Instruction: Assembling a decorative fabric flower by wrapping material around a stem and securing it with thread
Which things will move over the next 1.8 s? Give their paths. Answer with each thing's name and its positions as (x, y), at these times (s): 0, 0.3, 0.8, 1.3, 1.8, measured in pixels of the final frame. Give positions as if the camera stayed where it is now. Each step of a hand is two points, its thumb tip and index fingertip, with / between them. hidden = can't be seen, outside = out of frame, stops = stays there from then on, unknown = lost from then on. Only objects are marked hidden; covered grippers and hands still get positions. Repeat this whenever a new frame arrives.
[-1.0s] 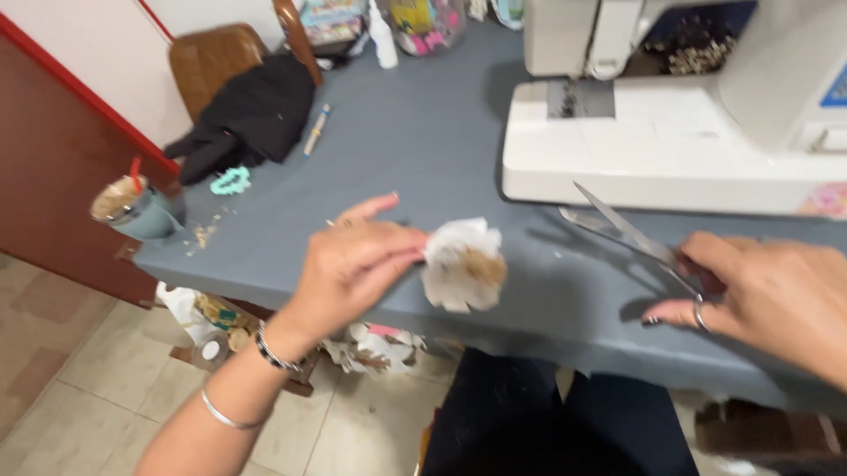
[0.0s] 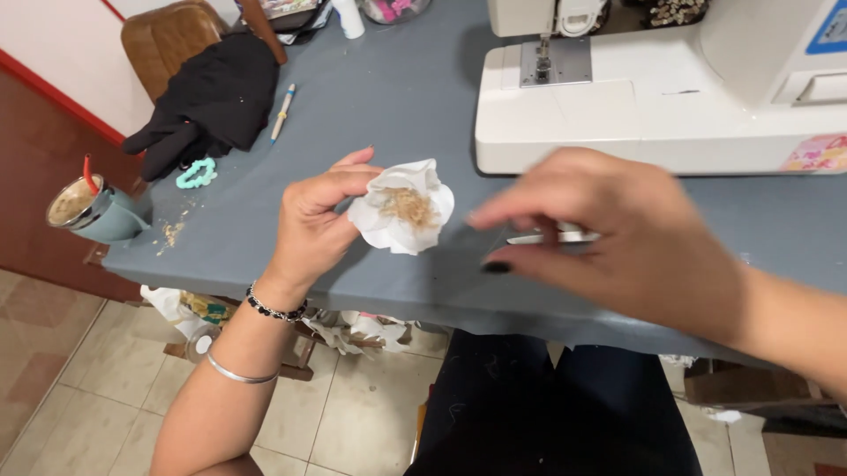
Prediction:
white fabric flower: (404, 208) (422, 207) (426, 199) (308, 192) (381, 283)
left hand: (381, 203)/(382, 188) (398, 198)/(405, 192) (391, 194)/(395, 188) (316, 241)/(319, 218) (388, 315)/(387, 305)
right hand: (503, 255)/(484, 223) (469, 243)/(459, 210) (518, 206)/(511, 207) (643, 252)/(639, 223) (689, 247)/(659, 217)

